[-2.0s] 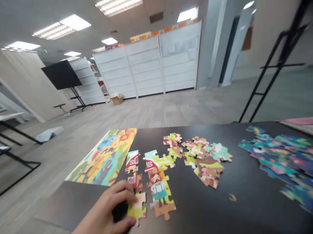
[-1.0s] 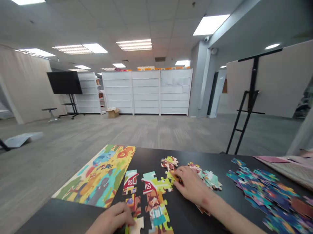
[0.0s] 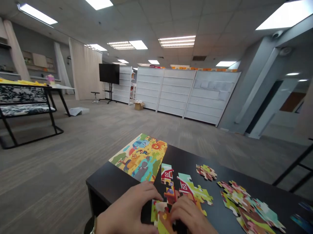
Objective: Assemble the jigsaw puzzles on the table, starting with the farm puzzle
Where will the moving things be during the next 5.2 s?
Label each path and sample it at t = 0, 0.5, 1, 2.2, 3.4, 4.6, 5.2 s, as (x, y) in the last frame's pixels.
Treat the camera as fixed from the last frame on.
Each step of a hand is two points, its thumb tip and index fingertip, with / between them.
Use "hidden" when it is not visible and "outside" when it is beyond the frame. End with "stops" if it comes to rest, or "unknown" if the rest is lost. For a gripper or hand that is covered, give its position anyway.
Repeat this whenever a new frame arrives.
lime and cream puzzle piece: (157, 211) (157, 211) (147, 205) (175, 206) (158, 198) (156, 204) (156, 206)
green and brown path puzzle piece: (165, 223) (168, 221) (167, 218) (164, 222) (175, 228) (177, 217) (176, 218)
left hand: outside/(162, 208) (149, 229)/(158, 209) (139, 218)/(150, 200) (152, 227)/(168, 193) (156, 207)/(159, 191) (153, 212)/(157, 201) (155, 215)/(156, 202)
right hand: (173, 226)/(173, 228) (172, 225)/(175, 224) (175, 233)/(175, 222) (185, 221)/(179, 210) outside/(182, 230) (183, 227)/(183, 229) (182, 231)/(178, 224)

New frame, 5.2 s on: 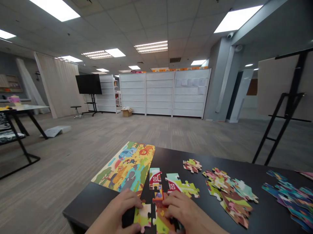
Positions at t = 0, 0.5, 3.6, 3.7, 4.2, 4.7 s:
lime and cream puzzle piece: (143, 216) (148, 222) hidden (148, 222) (150, 219) (150, 222)
pink and green pig puzzle piece: hidden hidden (217, 179) (220, 177) (213, 186) (173, 226)
red-orange barn door puzzle piece: (160, 198) (160, 198) (162, 207) (164, 203) (162, 201) (163, 200)
left hand: (142, 226)/(143, 211) outside/(152, 222) (155, 222)/(160, 214) outside/(162, 217) (152, 205)/(162, 204) outside/(169, 216)
right hand: (169, 233)/(165, 227) (172, 232)/(166, 227) (221, 186)/(211, 174) (220, 181)/(210, 168) (208, 184)/(213, 188) outside/(166, 211)

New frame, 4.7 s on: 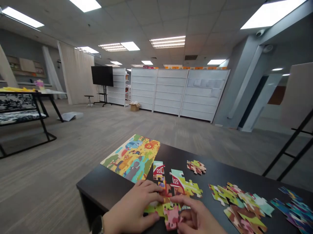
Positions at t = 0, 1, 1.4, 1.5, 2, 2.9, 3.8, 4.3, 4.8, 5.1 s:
lime and cream puzzle piece: (151, 209) hidden hidden hidden hidden (159, 205) (158, 202) stops
green and brown path puzzle piece: (163, 208) (167, 209) (168, 210) (168, 209) (178, 209) hidden (174, 208) stops
pink and green pig puzzle piece: (172, 216) (168, 224) (166, 227) (167, 224) (178, 227) hidden (162, 224) (161, 223) (160, 222) hidden
pink and brown mud puzzle piece: (248, 228) (248, 228) (248, 228) (248, 228) outside outside stops
brown and pale pink puzzle piece: hidden hidden hidden hidden (243, 219) (243, 219) (239, 218) outside outside outside
red-orange barn door puzzle piece: (165, 191) (165, 191) (165, 191) (165, 191) (173, 189) (170, 188) stops
right hand: (174, 228)/(167, 202) (192, 210)/(186, 194) (241, 189)/(235, 185) (250, 215)/(241, 204) (256, 217)/(251, 216) (174, 226)/(174, 225) (255, 223)/(236, 213) outside outside outside

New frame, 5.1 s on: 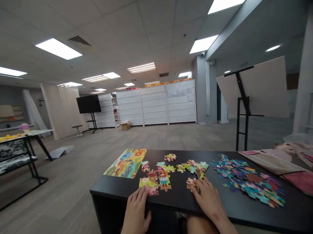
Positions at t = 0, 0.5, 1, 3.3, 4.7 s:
brown and pale pink puzzle piece: (191, 184) (191, 184) (218, 186) stops
white fence puzzle piece: hidden hidden (202, 172) (193, 183) (193, 183)
left hand: (146, 213)/(149, 189) (152, 204)/(149, 194) (151, 201)/(149, 194) unknown
right hand: (194, 185)/(192, 182) (192, 188)/(194, 185) (204, 180)/(206, 175) (191, 164)/(190, 158) (194, 155)/(193, 157)

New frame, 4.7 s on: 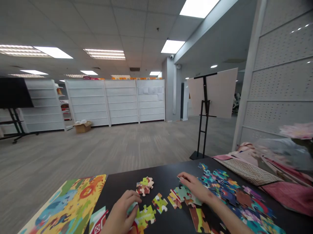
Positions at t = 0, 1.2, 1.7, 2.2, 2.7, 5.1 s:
brown puzzle piece with green stripe: (200, 220) (200, 220) (200, 220) (200, 220) (194, 209) hidden
yellow-green patterned puzzle piece: hidden (194, 196) (191, 179) (191, 182) (185, 183) (185, 183)
left hand: (137, 205)/(142, 205) (138, 206)/(143, 206) (140, 205)/(143, 208) (138, 206)/(143, 207) (132, 202)/(138, 201) outside/(140, 208)
right hand: (179, 181)/(177, 181) (196, 211)/(184, 189) (193, 187)/(187, 178) (189, 187)/(185, 175) (192, 213)/(199, 214) unknown

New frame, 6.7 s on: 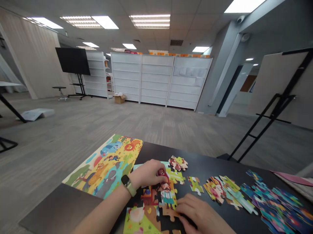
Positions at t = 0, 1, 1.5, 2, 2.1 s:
farmer and barn puzzle section: (167, 190) (165, 191) (164, 196) stops
left hand: (168, 180)/(165, 176) (164, 172)/(166, 165) (161, 172)/(164, 168) (153, 201)/(157, 185) (150, 218)/(156, 195)

